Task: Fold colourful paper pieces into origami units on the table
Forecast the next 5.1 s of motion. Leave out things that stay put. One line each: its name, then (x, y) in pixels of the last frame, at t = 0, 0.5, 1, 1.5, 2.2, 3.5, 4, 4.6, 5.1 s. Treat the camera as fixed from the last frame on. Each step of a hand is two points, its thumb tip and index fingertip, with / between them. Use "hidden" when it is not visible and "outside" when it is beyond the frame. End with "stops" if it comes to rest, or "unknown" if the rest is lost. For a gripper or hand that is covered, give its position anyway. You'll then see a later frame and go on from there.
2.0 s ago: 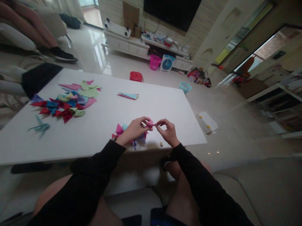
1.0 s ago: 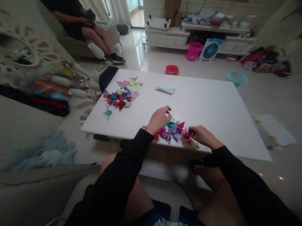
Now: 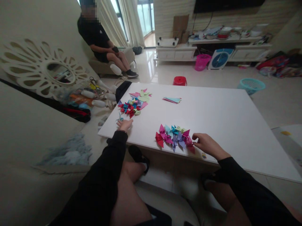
light blue origami crane: (120, 119) (133, 117) (191, 130) (189, 133) (190, 130) (188, 133) (187, 133) (187, 132) (180, 123)
left hand: (133, 121)/(125, 122) (145, 116)/(139, 114) (183, 132)/(184, 135) (181, 133)/(184, 133) (186, 132)/(184, 127) (184, 136)/(184, 132) (183, 137)/(184, 132) (185, 134)/(183, 128) (176, 124)/(175, 124)
right hand: (194, 142)/(193, 142) (195, 137)/(194, 137) (198, 124)/(195, 124) (188, 135)/(186, 132) (191, 131)/(191, 129) (189, 137)/(187, 134) (189, 137)/(187, 133) (190, 134)/(189, 131) (190, 133)/(190, 128)

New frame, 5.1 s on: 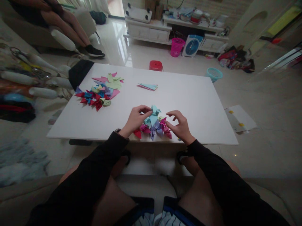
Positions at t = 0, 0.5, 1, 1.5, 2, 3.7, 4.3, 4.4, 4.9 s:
light blue origami crane: (154, 112) (131, 110) (131, 115) (145, 112) stops
left hand: (152, 113)/(151, 113) (127, 110)/(127, 110) (128, 114)/(128, 114) (141, 110)/(141, 111) (145, 116)/(144, 116) unknown
right hand: (166, 121)/(166, 117) (167, 121)/(166, 119) (168, 123)/(165, 121) (168, 124)/(165, 123) (167, 125)/(165, 125) (168, 120)/(166, 121) (180, 109)/(178, 110) (178, 110)/(174, 110) (164, 123)/(163, 119)

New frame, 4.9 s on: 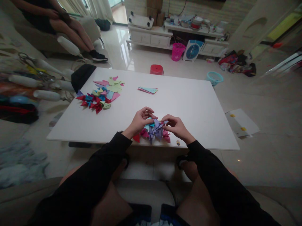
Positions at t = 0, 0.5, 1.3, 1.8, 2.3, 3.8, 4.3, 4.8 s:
lavender origami crane: (159, 126) (162, 122) (164, 120) (163, 121) (168, 119) (167, 127) stops
red origami piece: hidden hidden hidden hidden hidden (97, 108) (97, 108) (117, 114)
left hand: (155, 121)/(153, 113) (160, 126)/(159, 120) (163, 124)/(161, 124) (161, 125)/(161, 125) (156, 125)/(158, 118) (123, 109)/(121, 106) (105, 109)/(103, 109) unknown
right hand: (162, 127)/(161, 124) (165, 119)/(168, 119) (163, 123)/(165, 122) (162, 123)/(163, 123) (170, 118)/(170, 118) (171, 126)/(169, 123) (171, 126)/(169, 123) (172, 123)/(170, 121)

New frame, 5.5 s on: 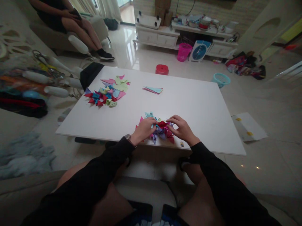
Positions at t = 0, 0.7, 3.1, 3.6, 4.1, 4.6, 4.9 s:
red origami piece: (162, 124) (174, 121) (218, 137) stops
light green origami piece: (113, 104) (113, 104) hidden (172, 111) (175, 116) (174, 118) (184, 118)
right hand: (168, 126)/(165, 123) (176, 123)/(176, 124) (191, 121)/(191, 122) (180, 115)/(178, 114) (176, 120)/(176, 123) (176, 119)/(177, 122) (188, 119)/(187, 122)

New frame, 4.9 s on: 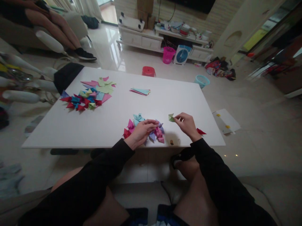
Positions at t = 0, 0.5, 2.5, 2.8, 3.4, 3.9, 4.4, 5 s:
light green origami piece: (172, 117) (196, 132) hidden hidden (196, 131) stops
light green origami piece: (92, 105) (92, 105) hidden hidden (172, 123) (176, 123) (171, 121) (168, 122)
right hand: (175, 118)/(175, 121) (198, 131)/(199, 131) (188, 123)/(189, 124) (183, 120)/(183, 122) (174, 116)/(171, 115) (177, 123)/(177, 119) (170, 125)/(171, 119) (167, 127)/(170, 121)

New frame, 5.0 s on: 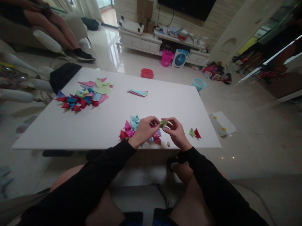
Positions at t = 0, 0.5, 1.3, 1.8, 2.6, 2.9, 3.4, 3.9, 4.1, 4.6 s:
light green origami piece: (163, 124) (163, 124) (163, 125) (162, 125) (162, 126) (163, 125) (160, 123) (158, 125) (155, 126) (159, 129)
left hand: (161, 125)/(160, 126) (161, 125)/(160, 122) (161, 126)/(161, 122) (160, 126)/(160, 119) (160, 126)/(160, 123) (160, 126)/(160, 124) (159, 124)/(159, 122) (156, 127)/(158, 123) (155, 128)/(160, 124) (156, 130)/(161, 126)
right hand: (163, 129)/(166, 122) (163, 127)/(166, 123) (163, 128)/(166, 125) (162, 128)/(166, 125) (161, 130)/(165, 127) (161, 129)/(165, 126) (160, 129)/(164, 127) (161, 127)/(163, 121) (158, 130)/(159, 129) (160, 131)/(159, 132)

